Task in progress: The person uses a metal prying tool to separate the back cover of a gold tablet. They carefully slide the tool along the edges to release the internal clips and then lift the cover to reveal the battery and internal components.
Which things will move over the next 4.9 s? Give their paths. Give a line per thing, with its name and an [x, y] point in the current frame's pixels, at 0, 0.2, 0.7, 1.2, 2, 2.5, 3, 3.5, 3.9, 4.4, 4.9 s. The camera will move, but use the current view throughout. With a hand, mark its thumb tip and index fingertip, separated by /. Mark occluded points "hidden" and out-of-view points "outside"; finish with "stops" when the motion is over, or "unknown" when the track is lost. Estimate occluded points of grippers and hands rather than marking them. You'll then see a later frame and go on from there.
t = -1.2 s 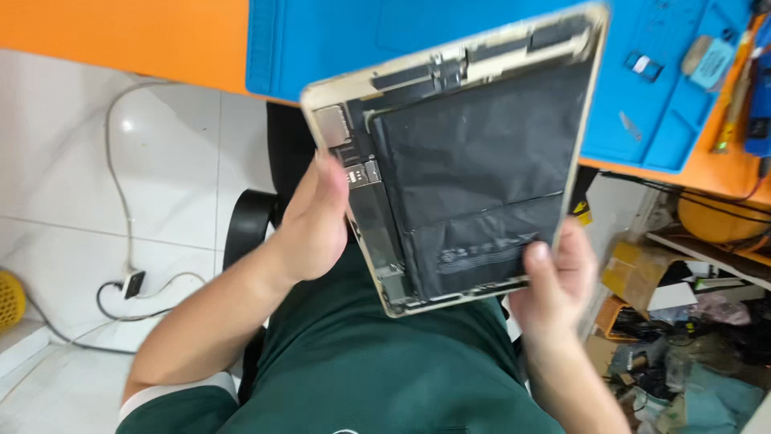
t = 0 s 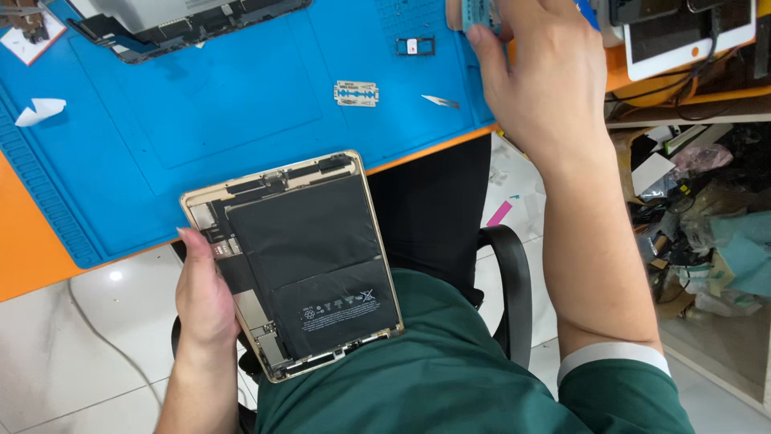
opened gold tablet: [293, 265] [294, 262] [301, 248] [279, 242] [282, 239] [300, 235] [296, 235] [298, 236] [299, 236] [283, 238] [274, 236]
metal pry tool with teal grip: [472, 14] [479, 8] [470, 117] [364, 242] [392, 247] [400, 285] [409, 294] [386, 295] [390, 285] [390, 253] [272, 259]
black battery cell with white print: [335, 309] [337, 305] [322, 299] [297, 301] [298, 300] [315, 298] [356, 299] [318, 301] [318, 300] [302, 301] [284, 307]
left hand: [184, 239]/[205, 214] [182, 246]/[219, 217] [237, 276]/[215, 250] [242, 297]/[216, 237] [236, 285]/[226, 238] [254, 284]/[231, 242] [256, 287]/[236, 244] [259, 285]/[242, 245] [259, 284]/[240, 244] [225, 286]/[226, 254] [215, 279]/[228, 271]
right hand: [483, 37]/[495, 20] [474, 35]/outside [456, 123]/[476, 104] [372, 245]/[379, 236] [410, 256]/[402, 255] [397, 291]/[384, 253] [391, 302]/[409, 309] [381, 302]/[379, 229] [391, 302]/[375, 235] [412, 261]/[398, 251] [285, 262]/[290, 241]

